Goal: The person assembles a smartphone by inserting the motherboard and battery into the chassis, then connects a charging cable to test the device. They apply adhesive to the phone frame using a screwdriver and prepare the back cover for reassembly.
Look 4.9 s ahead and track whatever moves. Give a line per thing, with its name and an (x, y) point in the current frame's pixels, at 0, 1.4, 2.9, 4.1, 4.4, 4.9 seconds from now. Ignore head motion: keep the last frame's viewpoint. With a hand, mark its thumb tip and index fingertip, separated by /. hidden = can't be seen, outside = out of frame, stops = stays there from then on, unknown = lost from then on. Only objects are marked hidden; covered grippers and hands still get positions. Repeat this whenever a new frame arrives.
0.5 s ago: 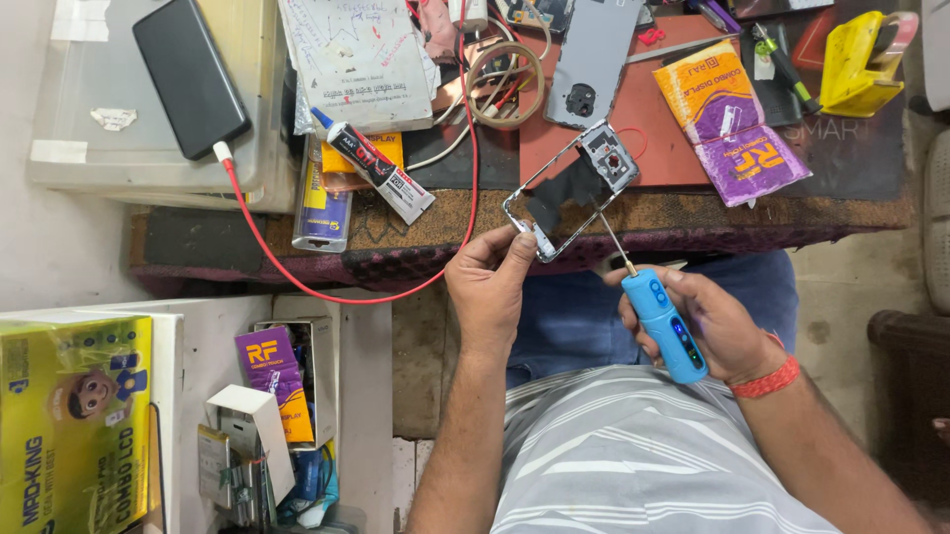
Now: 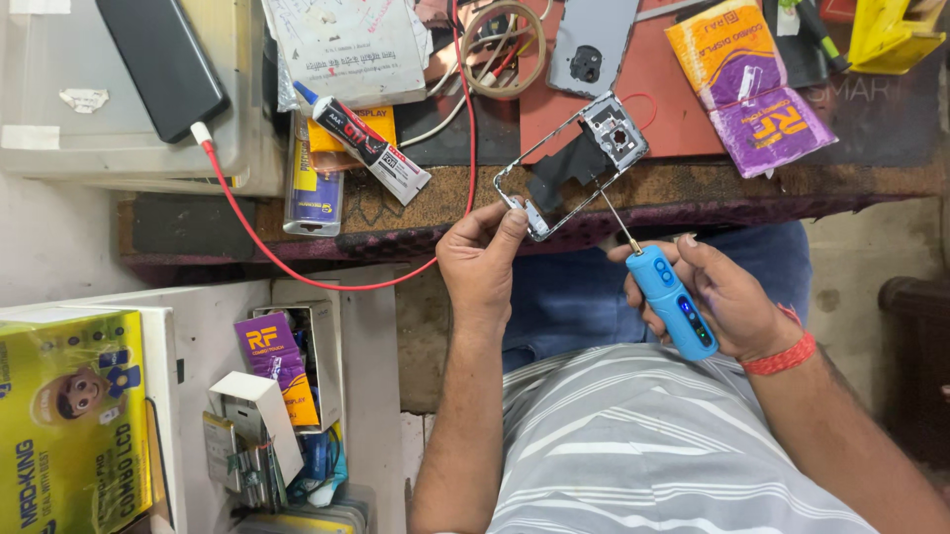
phone midframe with black film: (572, 165) (579, 172) (583, 179) (584, 173) (589, 201) (506, 237)
blue electric screwdriver tool: (668, 297) (671, 320) (672, 298) (639, 308) (716, 243) (620, 264)
left hand: (520, 215)/(515, 200) (529, 219)/(524, 203) (530, 219)/(524, 203) (530, 215)/(525, 200) (501, 220)/(503, 208) (470, 297)/(496, 173)
right hand: (687, 231)/(618, 254) (664, 278)/(619, 287) (661, 281)/(641, 267) (628, 301)/(605, 286) (726, 206)/(710, 185) (592, 253)/(596, 221)

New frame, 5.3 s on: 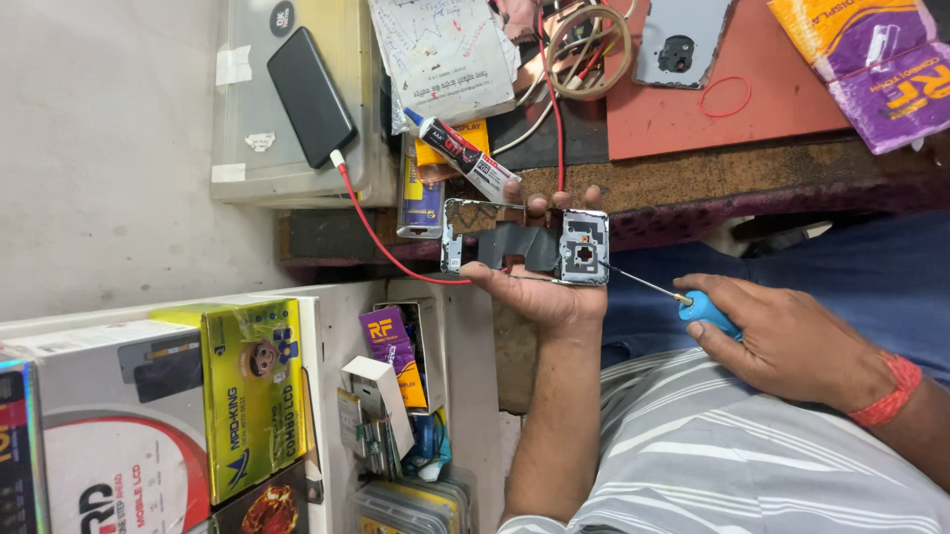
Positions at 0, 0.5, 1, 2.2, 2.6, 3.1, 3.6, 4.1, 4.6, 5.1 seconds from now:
phone midframe with black film: (525, 243) (539, 235) (542, 235) (545, 242) (543, 241) (534, 242) (542, 242) (523, 270) (528, 268) (530, 261)
blue electric screwdriver tool: (712, 314) (715, 319) (712, 327) (703, 336) (702, 335) (698, 331) (701, 330) (700, 329) (706, 324) (693, 335)
left hand: (461, 278)/(511, 188) (468, 240)/(540, 182) (470, 240)/(547, 182) (474, 250)/(544, 186) (472, 254)/(542, 185) (465, 266)/(529, 187) (472, 265)/(537, 183) (480, 328)/(502, 231) (478, 320)/(512, 225) (471, 296)/(513, 210)
right hand: (690, 332)/(681, 281) (688, 336)/(669, 292) (691, 341)/(671, 303) (679, 352)/(656, 313) (678, 352)/(656, 317) (675, 348)/(653, 315) (680, 346)/(658, 315) (676, 345)/(650, 309) (678, 342)/(657, 304) (674, 349)/(645, 316)

